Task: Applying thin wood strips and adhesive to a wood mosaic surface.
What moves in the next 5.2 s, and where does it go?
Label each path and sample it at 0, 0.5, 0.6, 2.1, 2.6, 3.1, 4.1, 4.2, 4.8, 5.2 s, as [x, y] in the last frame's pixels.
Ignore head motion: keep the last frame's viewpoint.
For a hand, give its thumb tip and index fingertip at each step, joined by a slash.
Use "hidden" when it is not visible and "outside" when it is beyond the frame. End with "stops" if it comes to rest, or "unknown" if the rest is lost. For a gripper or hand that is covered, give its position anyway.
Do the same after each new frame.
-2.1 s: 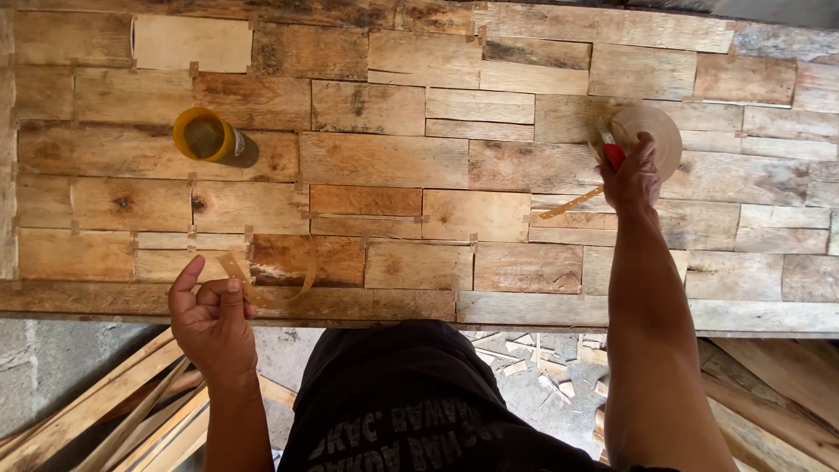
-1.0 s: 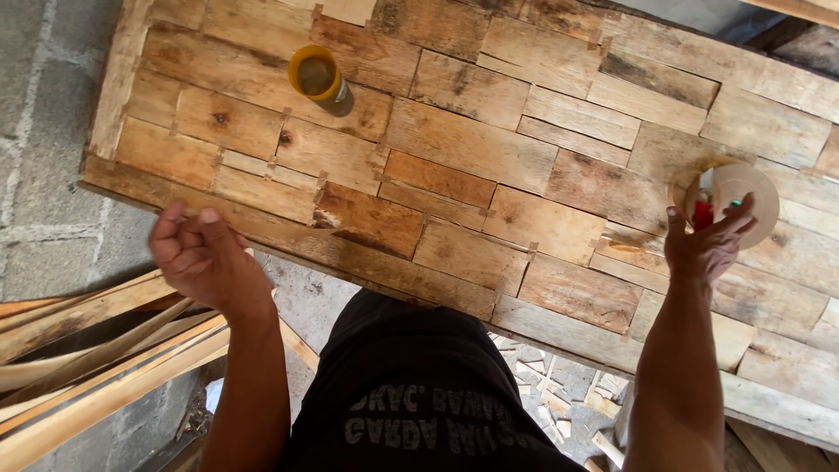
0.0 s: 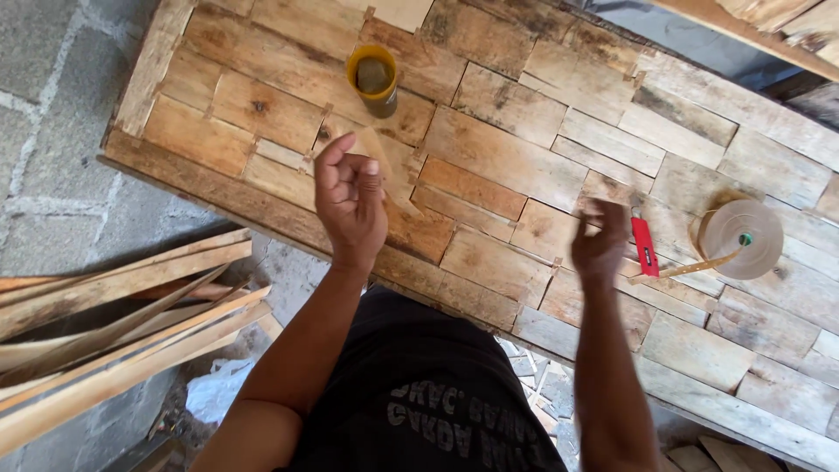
thin tan strip of veneer tape: [380, 157] [367, 136] [353, 125] [364, 100] [376, 115] [327, 21] [370, 116] [375, 128] [375, 168] [322, 271]
left hand: [370, 162]/[350, 138] [345, 127]/[319, 92] [322, 112]/[291, 75] [365, 86]/[321, 80] [363, 86]/[321, 81] [324, 81]/[318, 85] [367, 91]/[325, 82] [367, 92]/[326, 82] [348, 158]/[378, 179] [286, 251]/[291, 243]
right hand: [582, 213]/[592, 200] [398, 177]/[391, 177] [393, 161]/[387, 168] [363, 98]/[372, 97] [374, 118]/[387, 111] [342, 43]/[353, 32] [370, 121]/[381, 109] [378, 139]/[390, 127] [389, 197]/[399, 183] [343, 297]/[346, 276]

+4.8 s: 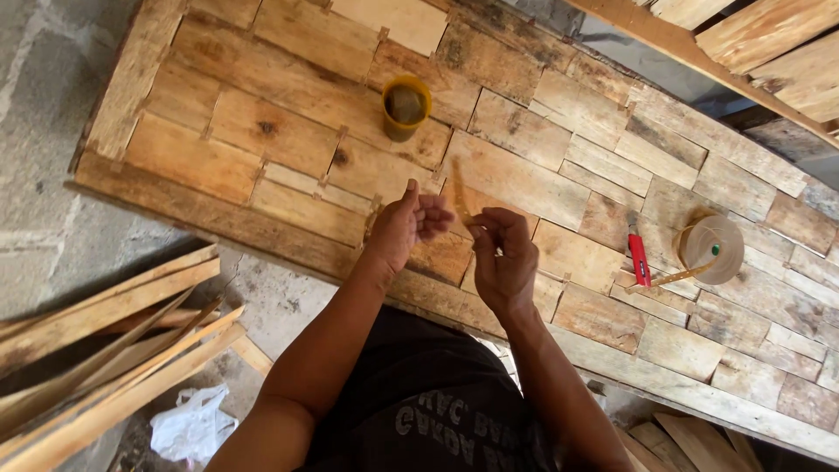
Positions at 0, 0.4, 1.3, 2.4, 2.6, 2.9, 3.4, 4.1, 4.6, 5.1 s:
thin tan strip of veneer tape: [461, 199] [390, 301] [434, 276] [431, 231] [433, 227] [432, 224] [432, 224] [431, 224] [432, 227] [417, 276]
left hand: [408, 182]/[436, 202] [351, 283]/[354, 273] [428, 279]/[430, 277] [432, 244]/[431, 241] [434, 227]/[434, 237] [430, 223]/[432, 234] [429, 222]/[430, 235] [430, 219]/[429, 241] [421, 223]/[429, 236] [424, 225]/[428, 231]
right hand: [477, 228]/[488, 214] [415, 325]/[417, 304] [451, 271]/[451, 252] [439, 225]/[445, 205] [441, 217]/[444, 197] [439, 216]/[445, 196] [439, 214]/[443, 198] [431, 212]/[449, 202] [431, 222]/[448, 202] [430, 222]/[448, 202]

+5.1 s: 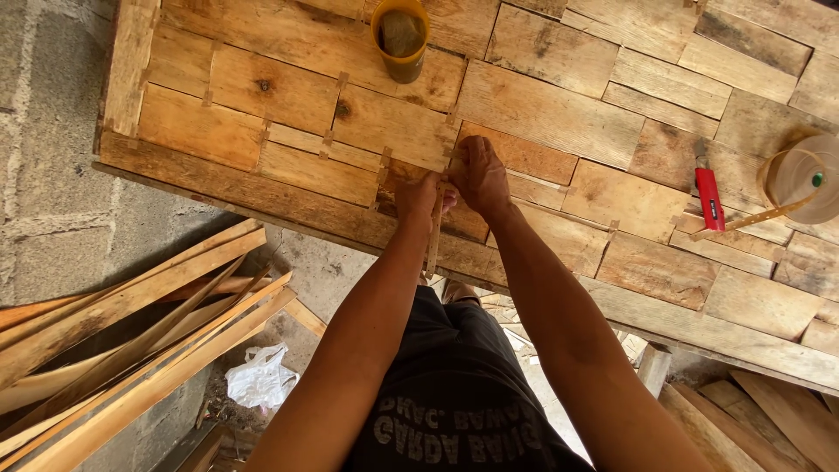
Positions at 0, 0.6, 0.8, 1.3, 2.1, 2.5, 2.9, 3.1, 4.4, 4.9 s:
red utility knife: [709, 195] [709, 195] [709, 195] [711, 187] [509, 204] [485, 197] [480, 196] [480, 197] [475, 203] [532, 161]
thin tan strip of veneer tape: [435, 229] [435, 227] [434, 223] [439, 224] [431, 234] [431, 236] [432, 237] [434, 239] [435, 234] [359, 258]
left hand: [441, 174]/[448, 180] [442, 174]/[445, 183] [443, 174]/[443, 181] [447, 172]/[448, 181] [442, 177]/[445, 185] [442, 178]/[445, 185] [442, 177]/[445, 184] [442, 177]/[446, 183] [445, 175]/[448, 181] [313, 215]/[325, 217]
right hand: [445, 170]/[464, 145] [497, 165]/[508, 152] [621, 187]/[629, 181] [694, 207]/[722, 198] [515, 219]/[521, 192] [493, 218]/[501, 200] [491, 217]/[497, 198] [492, 218]/[496, 197] [486, 220]/[489, 203] [524, 181]/[547, 158]

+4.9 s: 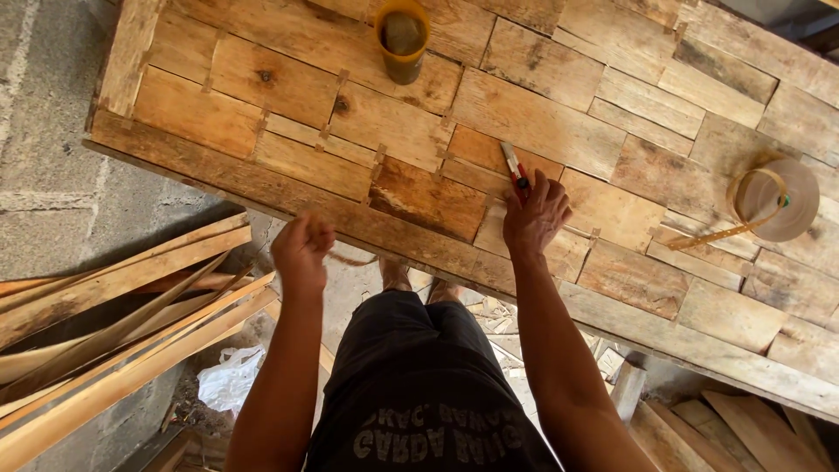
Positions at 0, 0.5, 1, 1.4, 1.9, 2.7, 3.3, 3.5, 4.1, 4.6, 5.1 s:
red utility knife: [519, 177] [538, 189] stops
thin tan strip of veneer tape: [343, 260] [301, 269] [307, 254] [324, 277] [440, 292] [506, 304] [502, 284] [501, 271] [494, 263] stops
left hand: [300, 215]/[312, 217] [250, 267]/[268, 263] [276, 266]/[291, 260] [310, 268]/[320, 266] [434, 299]/[435, 293] [501, 312]/[501, 314] [496, 286]/[497, 285] [497, 274]/[498, 278] [493, 257]/[491, 273] stops
right hand: [509, 193]/[532, 171] [438, 120]/[428, 115] [473, 104]/[447, 111] [455, 171]/[460, 157] [450, 283]/[444, 269] [507, 309]/[505, 284] [506, 285]/[507, 266] [508, 272]/[509, 255] [501, 250]/[503, 239] [499, 249]/[502, 237] [499, 251]/[517, 231]

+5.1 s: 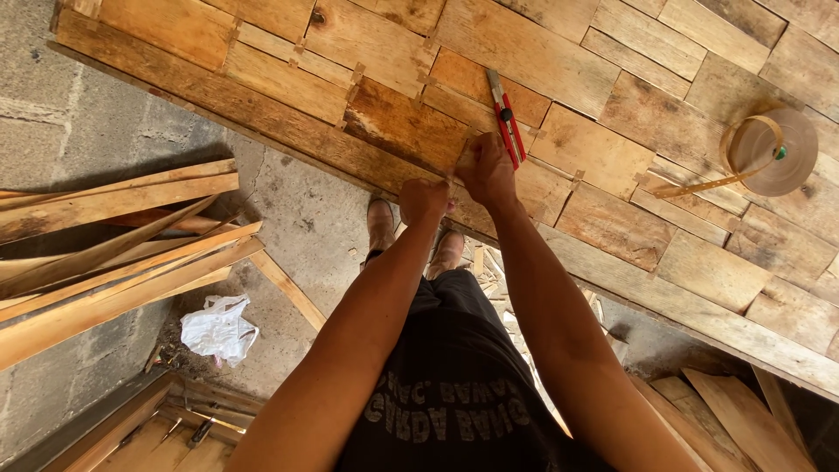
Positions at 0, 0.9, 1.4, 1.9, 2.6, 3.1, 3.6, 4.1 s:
red utility knife: [506, 121] [506, 121] [504, 110] [499, 135] [481, 201] [478, 201] [483, 210] [573, 163]
thin tan strip of veneer tape: [450, 181] [449, 185] [435, 211] [438, 213] [438, 209] [435, 205] [436, 207] [378, 221]
left hand: [449, 177]/[448, 198] [452, 178]/[446, 195] [442, 185]/[443, 193] [439, 183]/[444, 188] [438, 178]/[444, 183] [438, 176]/[444, 181] [437, 177]/[443, 181] [356, 216]/[365, 213]
right hand: [456, 169]/[475, 147] [449, 178]/[471, 152] [488, 153]/[506, 133] [517, 161]/[524, 153] [501, 223]/[506, 209] [494, 221]/[501, 211] [494, 222]/[506, 217] [576, 195]/[590, 181]

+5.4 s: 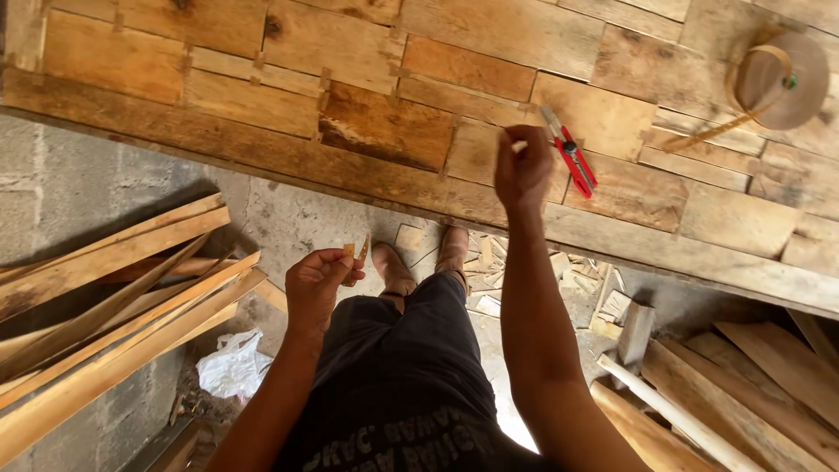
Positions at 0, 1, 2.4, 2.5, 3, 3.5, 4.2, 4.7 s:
red utility knife: [572, 156] [671, 202] [734, 217] stops
thin tan strip of veneer tape: [357, 252] [489, 213] [592, 242] [594, 240] [586, 231] [578, 212] [572, 209] [589, 211]
left hand: [346, 259]/[347, 253] [490, 216]/[489, 213] [594, 217]/[591, 220] [594, 211]/[591, 216] [580, 208]/[577, 217] [567, 200]/[565, 213] [575, 201]/[573, 215] [577, 206]/[576, 222]
right hand: [503, 134]/[507, 134] [667, 220]/[677, 221] [616, 210]/[613, 213] [622, 203]/[619, 207] [614, 195]/[609, 196] [598, 191]/[601, 191] [615, 178]/[623, 167] [601, 189]/[625, 179]

